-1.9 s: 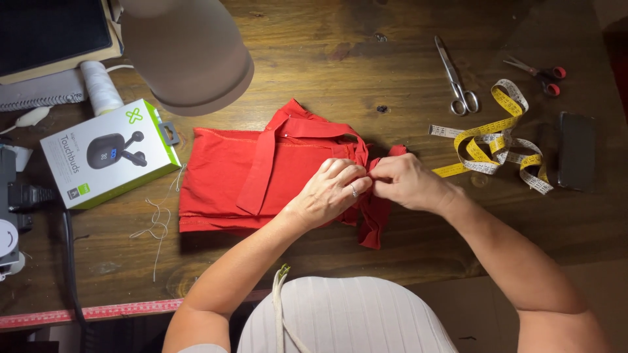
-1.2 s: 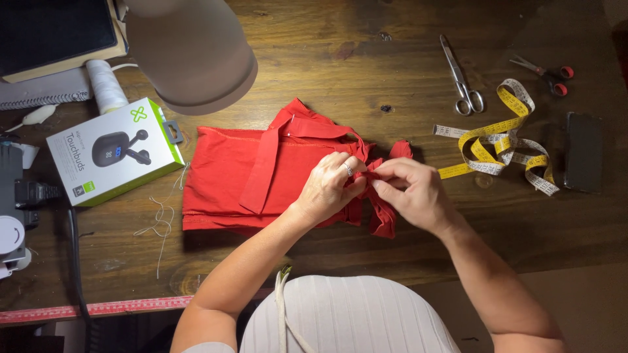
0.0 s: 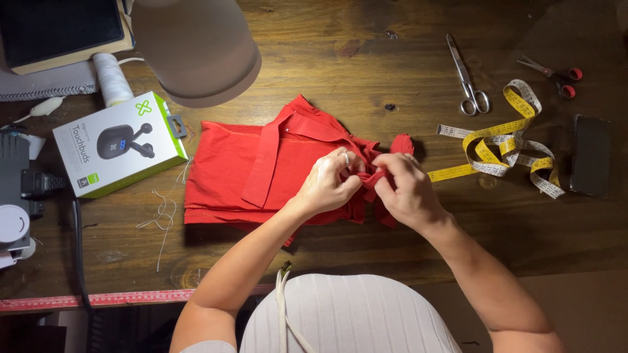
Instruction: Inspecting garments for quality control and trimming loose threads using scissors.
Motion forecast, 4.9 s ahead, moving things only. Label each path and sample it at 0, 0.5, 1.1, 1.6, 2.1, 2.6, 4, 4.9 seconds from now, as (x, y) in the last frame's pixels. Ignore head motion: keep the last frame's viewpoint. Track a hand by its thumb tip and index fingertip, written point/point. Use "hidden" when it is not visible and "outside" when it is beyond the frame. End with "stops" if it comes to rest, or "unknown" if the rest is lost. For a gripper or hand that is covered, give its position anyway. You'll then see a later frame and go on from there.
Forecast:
red trousers with tie belt: (286, 172) (286, 171) (288, 173) (282, 172) (280, 174) (285, 174) (287, 175) (305, 181)
left hand: (354, 178)/(361, 171) (346, 165)/(346, 176) (342, 164)/(345, 155) (338, 168)/(345, 156) (330, 159)/(337, 157) (342, 163)/(341, 179) (358, 190)/(374, 167) (318, 100)/(331, 106)
right hand: (380, 171)/(375, 163) (381, 188)/(389, 184) (392, 159)/(383, 146) (371, 198)/(375, 198) (452, 230)/(454, 228) (498, 132)/(501, 142) (373, 198)/(386, 194) (557, 290)/(622, 287)

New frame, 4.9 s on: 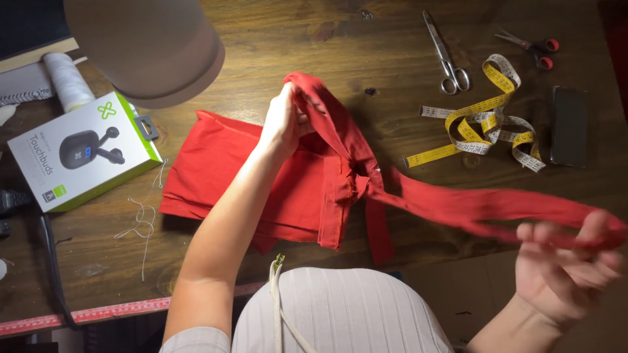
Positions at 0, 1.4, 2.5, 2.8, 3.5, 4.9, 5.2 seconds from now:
red trousers with tie belt: (289, 176) (279, 175) (275, 173) (276, 172) (274, 176) stops
green thread snips on a cord: (279, 261) (279, 261) (275, 300) (375, 264) (377, 200) (372, 163) (377, 166)
left hand: (296, 90)/(311, 95) (348, 196)/(342, 193) (344, 180)/(344, 182) (337, 178)/(337, 183) (336, 182)/(339, 184) (241, 241)/(242, 222) (342, 188)/(331, 153)
right hand: (547, 266)/(612, 259) (380, 184)/(380, 183) (279, 295)/(281, 297) (396, 251)/(383, 254) (371, 210)/(368, 209) (359, 176)/(351, 164) (357, 180)/(358, 169)

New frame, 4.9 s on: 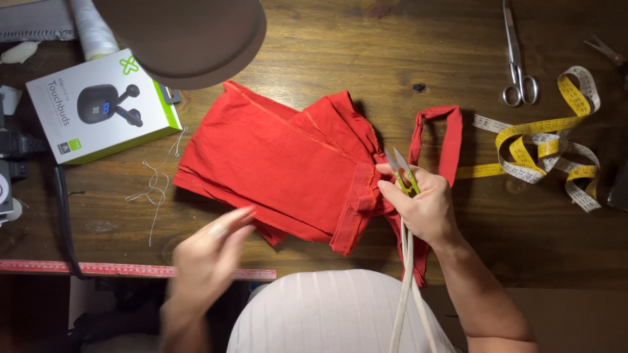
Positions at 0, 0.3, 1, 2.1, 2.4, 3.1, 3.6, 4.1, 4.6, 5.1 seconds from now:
red trousers with tie belt: (292, 165) (293, 166) (290, 166) (291, 164) (293, 161) (293, 161) (289, 141) (286, 138) (275, 138) (284, 140)
green thread snips on a cord: (403, 174) (407, 176) (388, 174) (400, 194) (406, 223) (419, 284) (427, 324) (404, 330) stops
left hand: (248, 232)/(251, 211) (364, 193)/(359, 152) (374, 185)/(376, 164) (369, 188)/(367, 164) (341, 171)/(343, 171) (280, 230)/(274, 226) (362, 177)/(382, 168) (408, 209)/(401, 203) (322, 113)/(317, 115) (393, 217)/(389, 222)
right hand: (385, 183)/(379, 168) (381, 186)/(385, 174) (366, 171)/(371, 173) (400, 198)/(409, 189) (384, 309)/(360, 275) outside (414, 317)/(404, 316) (385, 256)/(399, 255) (444, 253)/(440, 242) (415, 117)/(415, 102)

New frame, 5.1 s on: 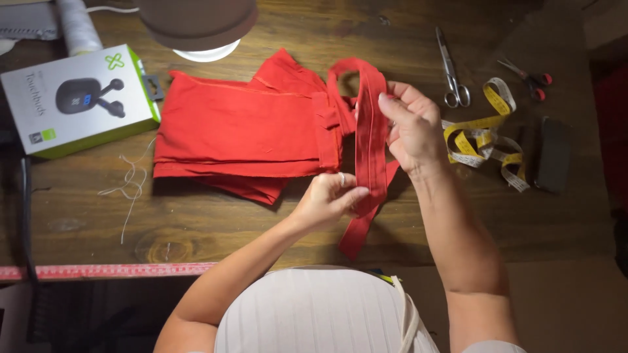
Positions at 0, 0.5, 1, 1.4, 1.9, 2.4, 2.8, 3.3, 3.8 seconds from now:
left hand: (366, 193)/(363, 199) (362, 146)/(352, 150) (358, 152)/(349, 153) (359, 183)/(361, 172) (355, 189)/(353, 175) (372, 203)/(383, 175) (394, 205)/(390, 192) (396, 197)/(388, 184) (375, 180)/(371, 175)
right hand: (378, 95)/(378, 85) (377, 168)/(373, 168) (371, 177)/(378, 160) (368, 173)/(368, 170) (376, 179)/(372, 181) (393, 191)/(391, 202) (416, 194)/(407, 202) (403, 184)/(405, 163) (389, 178)/(384, 167)

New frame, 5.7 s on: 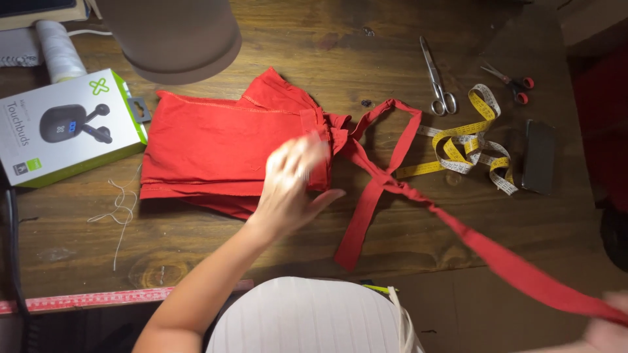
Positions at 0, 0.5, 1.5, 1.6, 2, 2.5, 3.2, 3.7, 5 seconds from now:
red trousers with tie belt: (253, 147) (238, 150) (260, 175) (266, 181) (235, 210) (232, 208) (234, 214) (230, 214) (229, 219)
left hand: (340, 189)/(326, 148) (291, 145)/(286, 117) (296, 222)/(274, 169) (276, 209)/(285, 185) (218, 120)/(210, 109) (309, 157)/(303, 132) (325, 180)/(319, 148) (327, 189)/(320, 156) (335, 224)/(327, 207)
right hand: (557, 250)/(565, 243) (340, 150)/(343, 140) (366, 152)/(368, 136) (346, 186)/(346, 154) (353, 133)/(356, 119) (344, 160)/(352, 152) (404, 194)/(411, 191) (356, 171)/(346, 161) (363, 194)/(372, 177)

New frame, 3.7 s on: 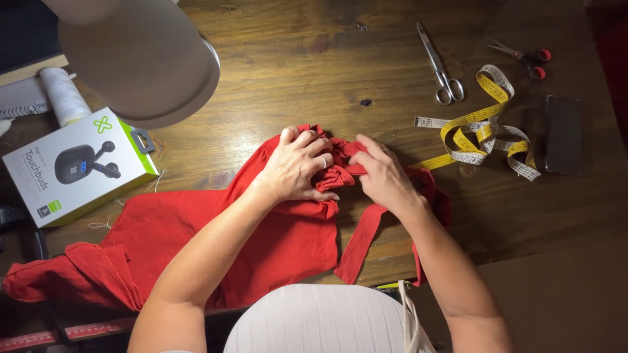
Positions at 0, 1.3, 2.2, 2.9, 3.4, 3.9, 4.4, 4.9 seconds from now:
red trousers with tie belt: (240, 230) (238, 238) (254, 231) (258, 229) (264, 227) stops
left hand: (334, 197)/(324, 164) (345, 233)/(335, 216) (348, 188)/(340, 163) (349, 167)/(336, 174) (372, 134)/(349, 128) (335, 98)/(319, 95) (379, 228)/(361, 214) (359, 217)/(382, 179)
right hand: (364, 175)/(352, 165) (369, 202)/(378, 182) (355, 191)/(364, 186) (380, 179)/(379, 186) (341, 235)/(357, 210) (411, 263)/(413, 263) (414, 240)/(429, 240) (378, 216)/(387, 225)

